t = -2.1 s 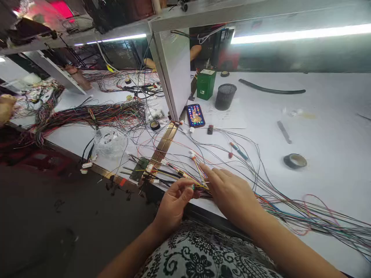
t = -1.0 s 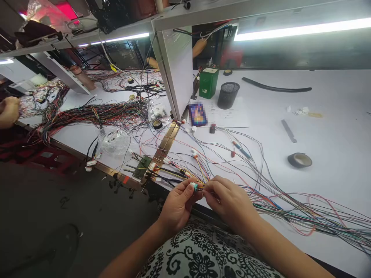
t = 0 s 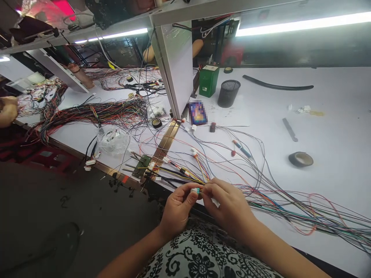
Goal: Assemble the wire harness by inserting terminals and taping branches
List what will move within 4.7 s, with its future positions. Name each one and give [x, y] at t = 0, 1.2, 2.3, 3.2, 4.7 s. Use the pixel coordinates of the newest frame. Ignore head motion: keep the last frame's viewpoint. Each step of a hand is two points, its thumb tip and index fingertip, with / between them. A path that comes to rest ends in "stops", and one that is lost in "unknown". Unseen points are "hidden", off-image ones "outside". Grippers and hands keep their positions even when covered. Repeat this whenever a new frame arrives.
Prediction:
multicolored wire harness: [264, 205] [263, 204] [254, 196] [277, 203] [273, 208]
red wire connector: [213, 124] [213, 124] [213, 124] [358, 74] [207, 163]
left hand: [197, 194]/[200, 188] [198, 176]/[201, 176] [183, 185]/[184, 171] [217, 184]/[221, 186] [203, 162]/[208, 155]
right hand: [206, 194]/[206, 200] [211, 173]/[207, 163] [236, 137]/[234, 139] [315, 120]/[301, 118] [216, 176]/[224, 185]

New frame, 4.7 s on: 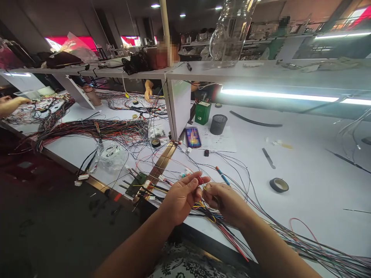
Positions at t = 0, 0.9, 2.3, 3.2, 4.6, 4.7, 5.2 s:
multicolored wire harness: [252, 222] [255, 224] [266, 224] [271, 228] [265, 228] [259, 226] [235, 225]
red wire connector: [201, 181] hidden [192, 175] [190, 179] [186, 186] [182, 200] [170, 220]
left hand: [198, 180]/[202, 175] [196, 178]/[197, 176] [207, 190]/[208, 189] [204, 196]/[202, 198] [202, 203]/[202, 209] [200, 214]/[201, 216] [169, 221]/[172, 219]
right hand: [208, 194]/[214, 202] [207, 181]/[202, 197] [209, 189]/[208, 203] [206, 203]/[204, 209] [205, 213]/[208, 216] [205, 221]/[209, 227] [197, 244]/[200, 252]

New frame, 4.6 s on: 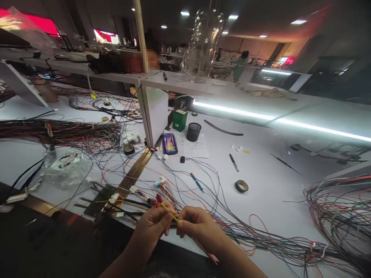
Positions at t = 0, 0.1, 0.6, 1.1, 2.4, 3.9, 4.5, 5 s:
multicolored wire harness: [229, 232] [224, 231] [205, 233] [202, 232] [200, 230] [203, 225] stops
red wire connector: [158, 199] [153, 215] [138, 242] [135, 240] [141, 241] hidden [141, 225] [146, 227]
left hand: [174, 215]/[174, 222] [171, 229]/[173, 230] [137, 243]/[141, 239] [135, 243]/[139, 240] [139, 238]/[140, 239] [141, 235]/[141, 230] [138, 225]/[137, 225] [142, 231]/[141, 230]
right hand: [176, 226]/[180, 229] [177, 235]/[180, 241] [167, 263]/[170, 272] [149, 223]/[152, 226] [156, 234]/[155, 241] [151, 211]/[153, 212] [152, 222]/[153, 227] [154, 228]/[152, 231]

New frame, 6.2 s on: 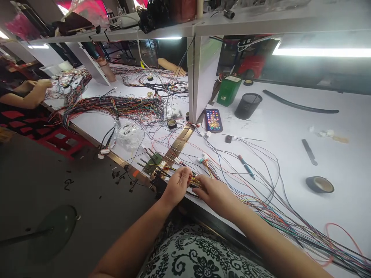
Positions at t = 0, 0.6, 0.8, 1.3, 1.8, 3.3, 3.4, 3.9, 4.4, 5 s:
black tape roll: [320, 185] [320, 185] [320, 185] [320, 185] [320, 185] [225, 180] [226, 177] [227, 173] [225, 176] [202, 181]
multicolored wire harness: [262, 211] [265, 211] [265, 211] [272, 213] [272, 213] [278, 220] [277, 220] [270, 221] [263, 219] [266, 207]
red wire connector: hidden hidden hidden [197, 162] [200, 159] [210, 156] [211, 155] [212, 157] [207, 159] [192, 184]
left hand: [188, 169]/[191, 178] [192, 167]/[193, 178] [191, 165]/[191, 175] [201, 165]/[204, 161] [214, 173]/[213, 177] [227, 176]/[224, 176] [226, 175]/[226, 174] [224, 175]/[227, 169] [221, 176]/[221, 169] [209, 193]/[207, 178]
right hand: [196, 190]/[198, 187] [199, 184]/[197, 180] [207, 184]/[203, 184] [215, 178]/[213, 185] [216, 181]/[213, 180] [233, 186]/[227, 183] [232, 183]/[226, 180] [228, 179]/[226, 176] [225, 172]/[225, 170] [211, 186]/[206, 186]

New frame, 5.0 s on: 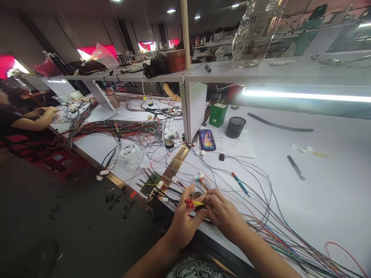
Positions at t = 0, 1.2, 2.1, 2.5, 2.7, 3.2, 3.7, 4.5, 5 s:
black tape roll: [198, 199] [211, 208] [216, 212] [217, 216] [229, 212] [230, 213] [230, 213] [233, 207] [234, 203]
multicolored wire harness: [258, 224] [264, 238] [271, 240] [269, 238] [272, 240] [274, 242] [278, 241] [280, 240] [272, 237]
red wire connector: [189, 203] [206, 200] [212, 191] [193, 186] [189, 185] [216, 267] [198, 190] [221, 210] [191, 186]
left hand: [204, 211]/[203, 197] [210, 201]/[217, 199] [215, 194]/[219, 194] [215, 197]/[219, 202] [211, 196]/[215, 200] [225, 227]/[235, 227] [217, 197]/[221, 200] [228, 202]/[230, 205] [212, 190]/[215, 194]
right hand: [207, 205]/[203, 205] [220, 203]/[213, 190] [224, 213]/[219, 201] [223, 212]/[211, 205] [233, 213]/[225, 202] [208, 200]/[205, 195] [232, 216]/[221, 206] [234, 209]/[229, 205] [233, 205]/[229, 195]

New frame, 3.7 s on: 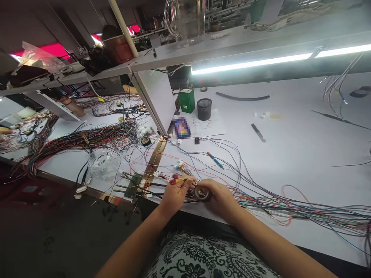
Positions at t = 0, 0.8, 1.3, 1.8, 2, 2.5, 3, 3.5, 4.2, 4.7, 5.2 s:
black tape roll: [202, 192] [205, 185] [207, 181] [201, 184] hidden hidden hidden hidden [240, 182] stops
multicolored wire harness: [242, 201] [244, 199] [240, 198] [243, 198] [243, 198] [244, 197] [246, 200] [228, 197] [228, 199] [229, 200] [237, 199]
red wire connector: [174, 179] [196, 191] [168, 178] [169, 172] [173, 171] [172, 171] [171, 173] [169, 174] [158, 180] [157, 179] hidden
left hand: [191, 181]/[197, 182] [200, 182]/[203, 184] [187, 176]/[192, 178] [197, 184]/[196, 184] [198, 185]/[199, 187] [200, 188]/[197, 184] [201, 190]/[195, 186] [188, 178]/[194, 183] [164, 175]/[168, 175] [161, 179]/[167, 171] [191, 250]/[207, 244]
right hand: [209, 193]/[197, 187] [209, 186]/[205, 184] [209, 183]/[205, 175] [215, 193]/[199, 180] [203, 191]/[197, 192] [203, 187]/[205, 193] [207, 195]/[204, 199] [239, 176]/[233, 166] [192, 188]/[193, 192] [199, 194]/[193, 185] [201, 192]/[198, 183]

